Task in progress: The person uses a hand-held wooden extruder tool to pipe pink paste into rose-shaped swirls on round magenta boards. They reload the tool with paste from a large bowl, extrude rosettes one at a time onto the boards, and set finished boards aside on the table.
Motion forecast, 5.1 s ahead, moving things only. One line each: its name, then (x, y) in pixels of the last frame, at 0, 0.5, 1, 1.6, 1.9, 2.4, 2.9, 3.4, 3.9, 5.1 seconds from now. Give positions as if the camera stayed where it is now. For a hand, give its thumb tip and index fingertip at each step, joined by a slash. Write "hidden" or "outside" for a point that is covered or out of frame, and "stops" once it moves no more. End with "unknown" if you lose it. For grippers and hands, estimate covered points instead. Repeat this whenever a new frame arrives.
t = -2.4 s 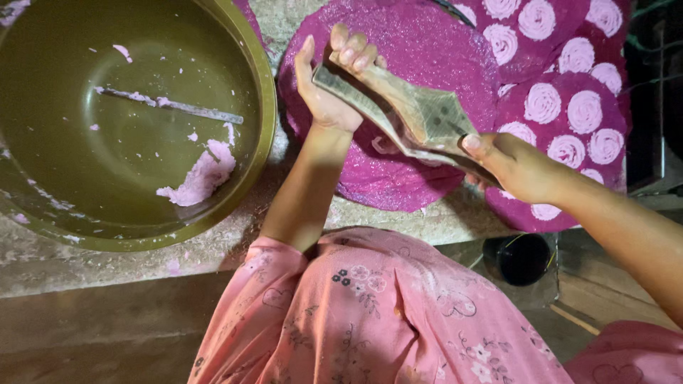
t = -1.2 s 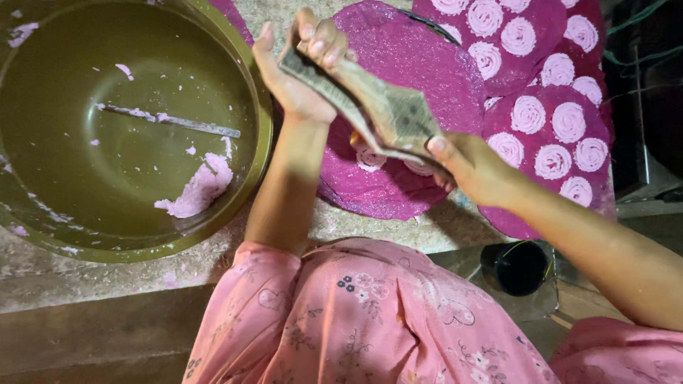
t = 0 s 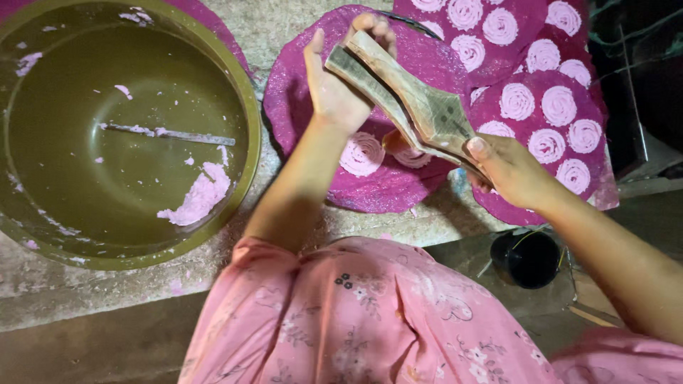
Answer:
wooden paste extruder: (423, 119) (440, 103) (471, 125) (513, 137) (392, 149) (182, 325) (148, 205) (69, 180) (63, 164) (22, 209)
thin metal spatula: (169, 133) (169, 133) (169, 133) (169, 133) (169, 133) (169, 133) (169, 133) (169, 133) hidden (249, 170)
left hand: (320, 35)/(363, 32) (390, 130)/(388, 99) (367, 125)/(369, 115) (344, 122)/(354, 116) (381, 181)/(400, 143) (186, 302)/(210, 270) (125, 228)/(159, 215) (125, 200)/(118, 183) (95, 176)/(80, 164) (58, 198)/(5, 180)
right hand: (473, 140)/(469, 172) (478, 133)/(465, 160) (503, 171)/(459, 174) (537, 187)/(487, 179) (451, 213)/(447, 175) (255, 333)/(281, 296) (207, 158)/(185, 151) (123, 214)/(88, 171) (161, 191)/(97, 176) (220, 178)/(217, 171)

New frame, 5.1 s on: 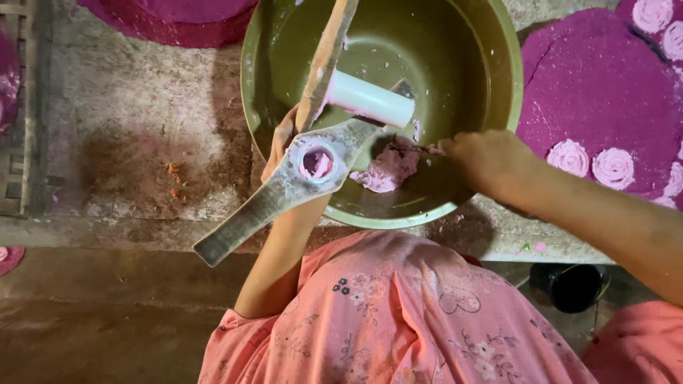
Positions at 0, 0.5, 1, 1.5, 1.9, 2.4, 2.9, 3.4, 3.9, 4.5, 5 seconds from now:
wooden paste extruder: (317, 149) (317, 143) (315, 131) (386, 151) (360, 111) (362, 91) (384, 130) (378, 124) (372, 120) (345, 85) (342, 65)
thin metal spatula: (427, 149) (406, 202) (452, 194) (421, 148) (406, 102) (403, 124) (426, 130) (415, 138) (415, 140) (395, 146) (399, 147)
left hand: (346, 146)/(320, 118) (350, 141)/(316, 109) (343, 136)/(318, 103) (398, 178)/(401, 150) (380, 121)/(375, 107) (380, 103)/(343, 43) (390, 155)/(399, 112) (397, 154)/(400, 112) (390, 148)/(394, 100) (375, 95)/(340, 45) (344, 65)/(319, 20)
right hand: (459, 159)/(445, 149) (439, 219)/(442, 212) (497, 222)/(474, 196) (451, 187)/(435, 177) (449, 156)/(444, 115) (428, 166)/(429, 136) (455, 177)/(450, 163) (466, 176)/(462, 159) (470, 176)/(466, 157) (424, 188)/(418, 157) (431, 182)/(427, 152)

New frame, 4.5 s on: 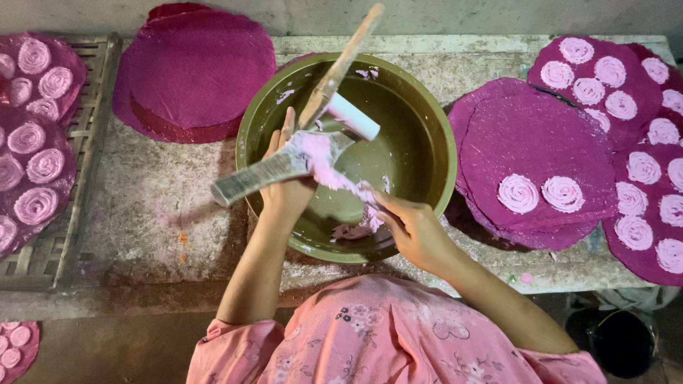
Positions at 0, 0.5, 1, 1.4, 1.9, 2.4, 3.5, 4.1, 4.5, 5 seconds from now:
wooden paste extruder: (307, 147) (305, 135) (393, 172) (372, 214) (381, 211) (564, 218) (611, 187) (616, 177) outside (660, 152)
thin metal spatula: (361, 192) (365, 194) (363, 170) (361, 150) stops
left hand: (330, 152)/(300, 122) (307, 135)/(285, 108) (357, 220)/(374, 205) (373, 246)/(376, 207) (363, 235)/(373, 196) (467, 215)/(470, 183) (489, 180)/(463, 151) (511, 94)/(542, 91) (505, 185)/(509, 179) (352, 184)/(350, 189)
right hand: (379, 216)/(368, 191) (386, 213)/(380, 190) (464, 165)/(447, 100) (426, 231)/(422, 214) (429, 274)/(413, 165) (585, 319)/(530, 233) (665, 259)/(589, 213) outside/(636, 227) outside/(639, 192) outside/(632, 202)

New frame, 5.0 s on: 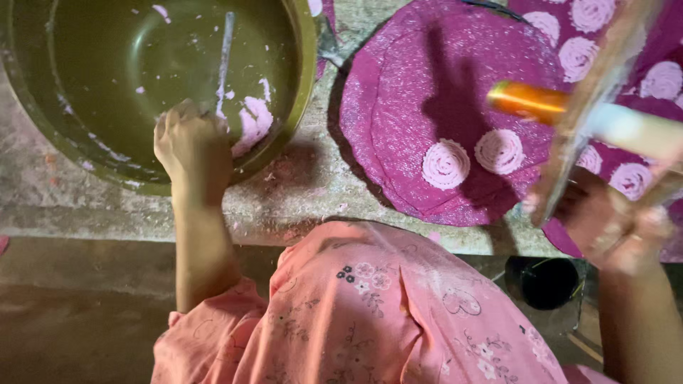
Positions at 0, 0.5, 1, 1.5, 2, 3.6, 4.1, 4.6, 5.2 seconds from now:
wooden paste extruder: (603, 123) (472, 164) (465, 112) (459, 99) (456, 97) (457, 71) (453, 94) (492, 111) (569, 172)
left hand: (216, 120)/(215, 126) (354, 54)/(455, 3) (374, 16)/(402, 1) outside outside unknown
right hand: (649, 219)/(553, 179) (543, 196)/(472, 204) (533, 152)/(501, 177) (520, 145)/(513, 182) (520, 148)/(494, 183) (520, 124)/(494, 156) (518, 148)/(469, 142) (548, 182)/(482, 162) (590, 248)/(524, 194)

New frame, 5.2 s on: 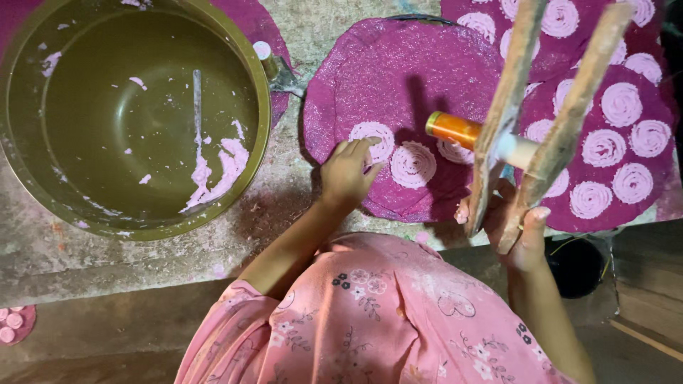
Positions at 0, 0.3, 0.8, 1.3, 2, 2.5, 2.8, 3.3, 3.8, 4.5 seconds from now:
wooden paste extruder: (515, 147) (545, 154) (565, 148) (548, 149) (557, 150) (560, 156) (468, 140) (430, 129) (381, 126) (388, 123)
large olive-green bowl: (134, 112) (134, 112) (134, 112) (134, 112) (134, 112) (134, 112) (129, 116) (89, 110) stops
left hand: (380, 167)/(379, 142) (364, 151)/(363, 133) (225, 164)/(221, 155) (227, 173)/(221, 143) (355, 79)/(306, 43) (339, 161)/(331, 138) (316, 156)/(286, 117) (265, 95)/(288, 68) (268, 54)/(291, 53) (268, 56)/(293, 58)
right hand: (548, 214)/(484, 177) (570, 227)/(504, 181) (582, 228)/(515, 178) (568, 224)/(518, 177) (565, 227)/(503, 183) (564, 224)/(524, 178) (517, 198)/(457, 177) (484, 175)/(434, 177) (437, 146)/(436, 184) (445, 143)/(458, 181)

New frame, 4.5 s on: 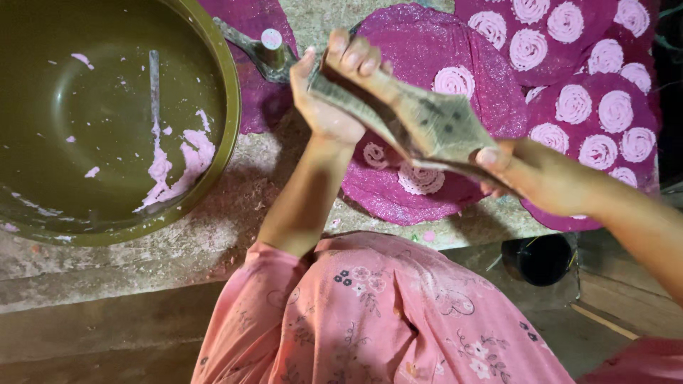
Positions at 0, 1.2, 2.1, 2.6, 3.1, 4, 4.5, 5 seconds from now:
wooden paste extruder: (425, 128) (419, 99) (446, 116) (481, 103) (528, 127) (527, 117) (456, 129) (442, 85)
left hand: (301, 50)/(331, 54) (301, 6)/(338, 14) (405, 98)/(425, 94) (383, 116)/(392, 95) (357, 120)/(380, 97) (348, 132)/(354, 126) (347, 18)/(413, 12) outside
right hand: (481, 151)/(484, 188) (471, 128)/(479, 164) (493, 151)/(482, 169) (512, 145)/(486, 166) (557, 179)/(503, 170) (577, 169)/(501, 171) (519, 149)/(476, 182) (480, 107)/(478, 136)

